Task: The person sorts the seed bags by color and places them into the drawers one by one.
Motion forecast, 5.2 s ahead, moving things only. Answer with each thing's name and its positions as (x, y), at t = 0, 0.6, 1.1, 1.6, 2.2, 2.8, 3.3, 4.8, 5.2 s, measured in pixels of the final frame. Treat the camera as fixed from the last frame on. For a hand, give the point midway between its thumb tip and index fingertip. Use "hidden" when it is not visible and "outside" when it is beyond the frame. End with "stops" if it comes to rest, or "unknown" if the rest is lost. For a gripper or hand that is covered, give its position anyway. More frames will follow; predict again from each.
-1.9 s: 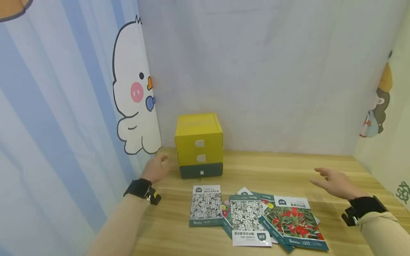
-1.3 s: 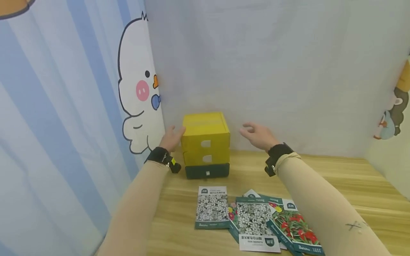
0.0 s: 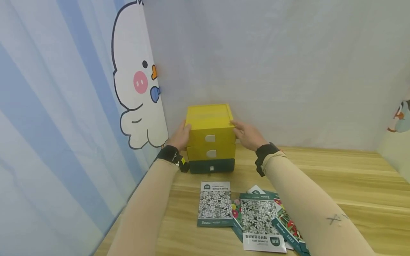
yellow and green drawer cabinet: (211, 138) (224, 138) (242, 138) (272, 135) (288, 133) (289, 132) (291, 118) stops
yellow drawer with white tab: (210, 137) (220, 137) (235, 137) (253, 138) (262, 137) (265, 137) (265, 137) (265, 133) (265, 133)
left hand: (186, 121) (196, 121) (209, 120) (226, 122) (235, 121) (238, 120) (236, 124) (264, 136) (265, 136)
right hand: (228, 125) (237, 125) (252, 125) (271, 125) (281, 125) (284, 125) (284, 124) (271, 121) (271, 121)

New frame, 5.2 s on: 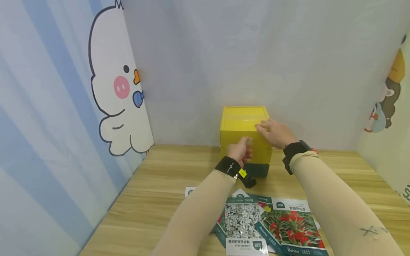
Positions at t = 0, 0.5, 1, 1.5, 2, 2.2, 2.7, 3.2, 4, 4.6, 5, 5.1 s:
yellow drawer with white tab: (246, 138) (247, 140) (248, 145) (249, 150) (250, 155) (250, 156) (251, 161) stops
white flower seed packet: (190, 191) (190, 191) (190, 191) (190, 191) (190, 191) (190, 191) (190, 191) (190, 191) (190, 191) (190, 191) (190, 191) (204, 217)
left hand: (245, 141) (246, 143) (246, 147) (246, 153) (247, 160) (247, 163) (248, 170) (249, 173) (211, 183) (199, 186) (195, 195) (194, 195)

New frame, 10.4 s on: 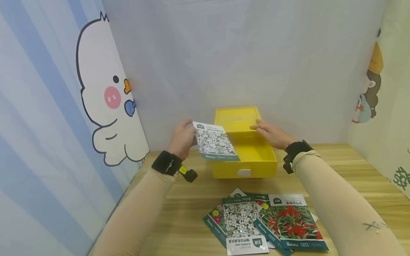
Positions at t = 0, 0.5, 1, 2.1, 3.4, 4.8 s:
white flower seed packet: (215, 142) (222, 141) (225, 139) (227, 135) (245, 149) (246, 150)
left hand: (192, 124) (200, 124) (203, 120) (211, 115) (224, 137) (226, 143)

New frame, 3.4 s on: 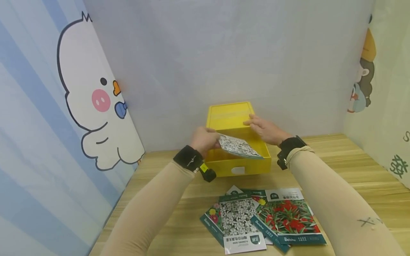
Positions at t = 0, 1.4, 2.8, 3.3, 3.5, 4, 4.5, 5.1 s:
left hand: (216, 135) (219, 142) (226, 150) (229, 145) (231, 142) (215, 169) (213, 198) (216, 207)

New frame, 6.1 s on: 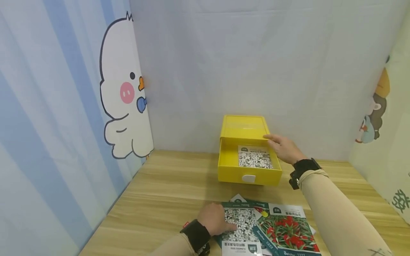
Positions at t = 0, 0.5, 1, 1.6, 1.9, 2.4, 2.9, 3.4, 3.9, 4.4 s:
white flower seed packet: (241, 228) (241, 226) (236, 223) (224, 216) (218, 208) (206, 189) (199, 180) (196, 171) (197, 158) (207, 151)
left hand: (224, 222) (224, 219) (221, 209) (215, 199) (208, 193) (197, 177) (191, 168) (187, 159) (186, 148) (191, 140)

